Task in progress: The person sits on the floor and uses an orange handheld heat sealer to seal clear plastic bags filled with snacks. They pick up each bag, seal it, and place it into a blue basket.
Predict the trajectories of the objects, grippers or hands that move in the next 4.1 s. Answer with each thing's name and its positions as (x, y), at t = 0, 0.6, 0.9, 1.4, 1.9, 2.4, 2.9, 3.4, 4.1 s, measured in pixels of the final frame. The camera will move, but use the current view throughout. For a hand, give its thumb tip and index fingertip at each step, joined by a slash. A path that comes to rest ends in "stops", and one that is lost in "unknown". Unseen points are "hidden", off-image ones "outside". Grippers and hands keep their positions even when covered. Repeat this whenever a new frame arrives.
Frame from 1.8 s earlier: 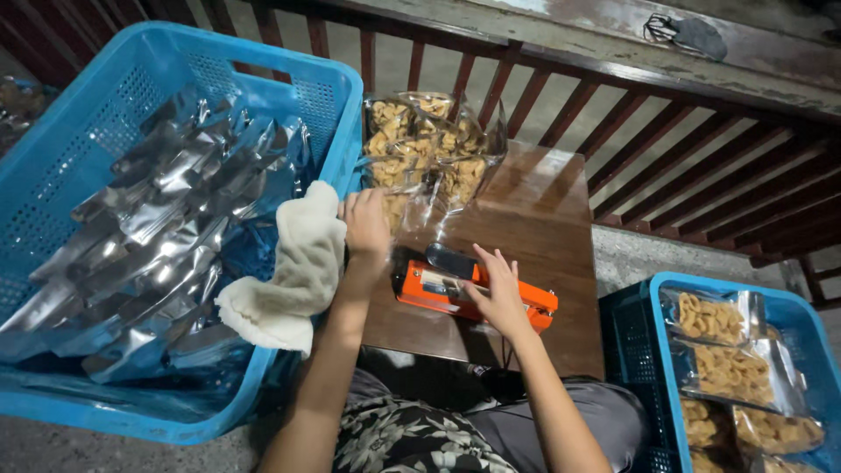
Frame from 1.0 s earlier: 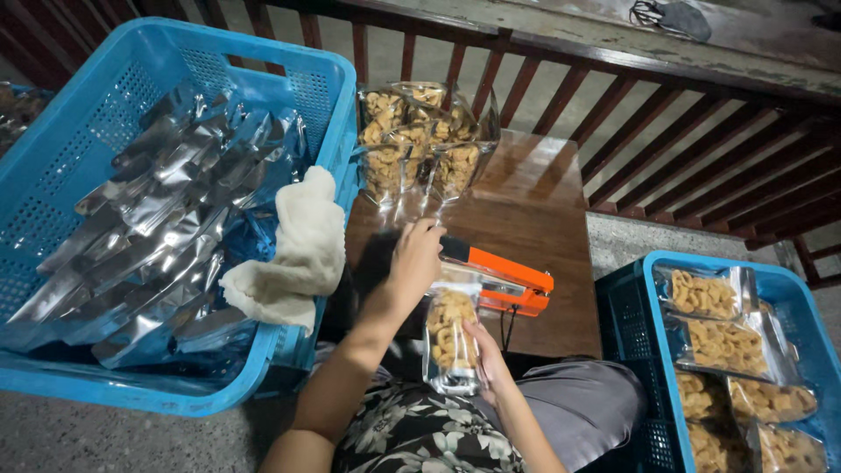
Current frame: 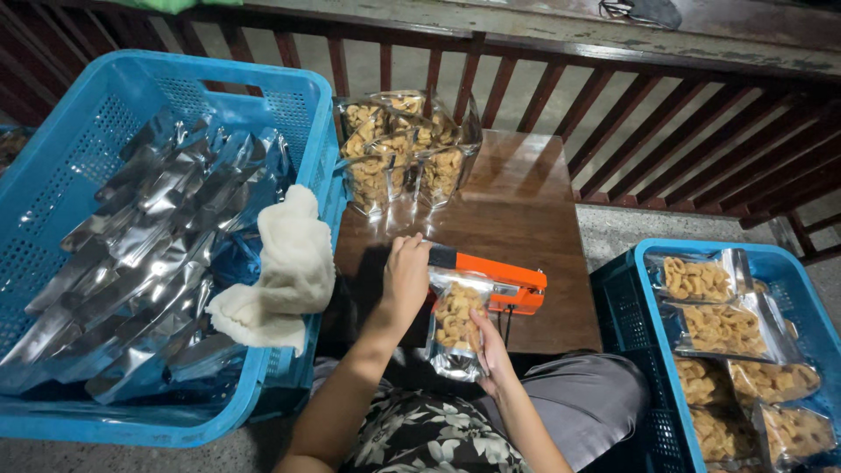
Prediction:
orange heat sealer with black handle: (484, 277) (483, 278) (483, 279) (482, 277) (481, 277) (480, 277) (483, 275) (463, 276) (463, 276)
clear foil-backed snack bag: (459, 323) (464, 325) (462, 327) (464, 324) (463, 325) (464, 324) (474, 322) (581, 334) (736, 360)
left hand: (420, 259)/(428, 242) (414, 261)/(421, 252) (416, 259)/(420, 251) (413, 261)/(419, 250) (416, 258)/(421, 250) (413, 260)/(421, 250) (418, 255)/(427, 235) (559, 347)/(562, 304) (680, 363)/(724, 354)
right hand: (473, 312)/(452, 311) (476, 314)/(462, 310) (476, 316)/(461, 311) (476, 313)/(460, 309) (477, 313)/(457, 311) (476, 309)/(455, 306) (486, 305)/(461, 304) (597, 335)/(580, 316) (730, 367)/(750, 380)

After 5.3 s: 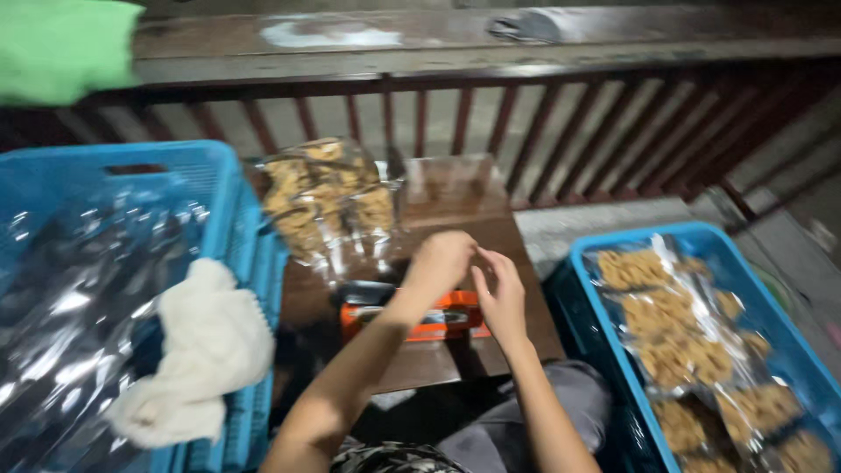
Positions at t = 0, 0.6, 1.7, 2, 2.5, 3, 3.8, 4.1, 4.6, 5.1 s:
orange heat sealer with black handle: (410, 313) (410, 313) (425, 315) (425, 316) (429, 318) (428, 317) (429, 317) (428, 315) (424, 311) (419, 313)
clear foil-backed snack bag: (373, 210) (365, 217) (400, 377) (403, 375) (408, 375) (405, 376) (405, 378) (403, 378) (407, 377) (490, 378)
left hand: (466, 251)/(469, 246) (345, 201)/(352, 193) (359, 306)/(361, 294) (349, 311)/(356, 303) (355, 313)/(353, 303) (352, 312)/(353, 303) (352, 312)/(355, 303) (350, 313)/(355, 303) (368, 316)/(360, 287) (463, 393)/(465, 368)
right hand: (475, 270)/(482, 250) (398, 258)/(408, 222) (406, 359)/(404, 352) (406, 358)/(405, 350) (412, 357)/(411, 351) (411, 358)/(411, 352) (411, 358)/(410, 354) (409, 357)/(409, 352) (416, 358)/(409, 358) (505, 371)/(506, 353)

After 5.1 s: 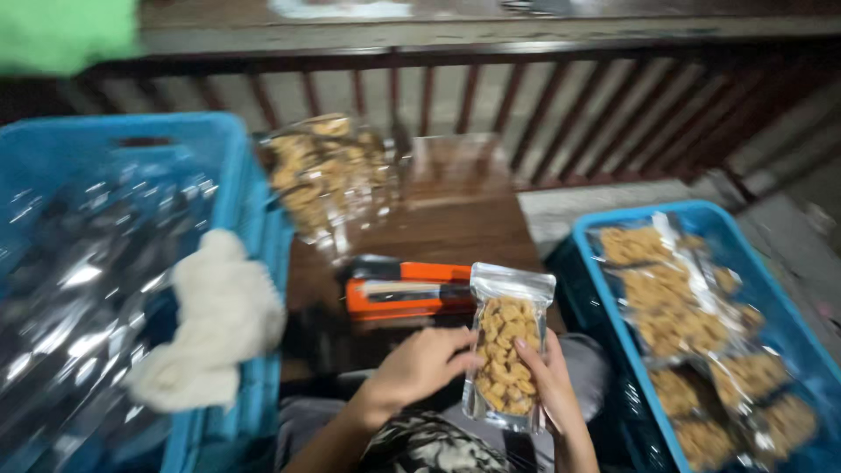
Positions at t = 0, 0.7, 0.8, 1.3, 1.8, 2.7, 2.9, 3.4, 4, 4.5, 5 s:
orange heat sealer with black handle: (414, 289) (414, 289) (414, 289) (414, 289) (414, 289) (414, 289) (414, 289) (445, 287) (448, 289) stops
clear foil-backed snack bag: (507, 349) (722, 371) (727, 376) (724, 364) (728, 381) stops
clear foil-backed snack bag: (313, 214) (313, 214) (313, 214) (313, 214) (313, 214) (343, 232) (367, 262) (442, 350) (434, 342) stops
left hand: (483, 364)/(483, 340) (671, 375)/(690, 363) (672, 372)/(692, 364) (643, 363)/(656, 358) (504, 240)/(486, 239) (312, 219)/(318, 202) (343, 240)/(354, 226) (399, 290)/(399, 275) (383, 284)/(390, 268) (380, 287)/(387, 276) (384, 293)/(387, 278)
right hand: (521, 343)/(522, 326) (738, 379)/(762, 385) (735, 382)/(761, 390) (710, 377)/(752, 388) (522, 280)/(526, 280) (407, 292)/(421, 248) (389, 322)/(417, 245) (445, 347)/(430, 350) (438, 330)/(431, 318) stops

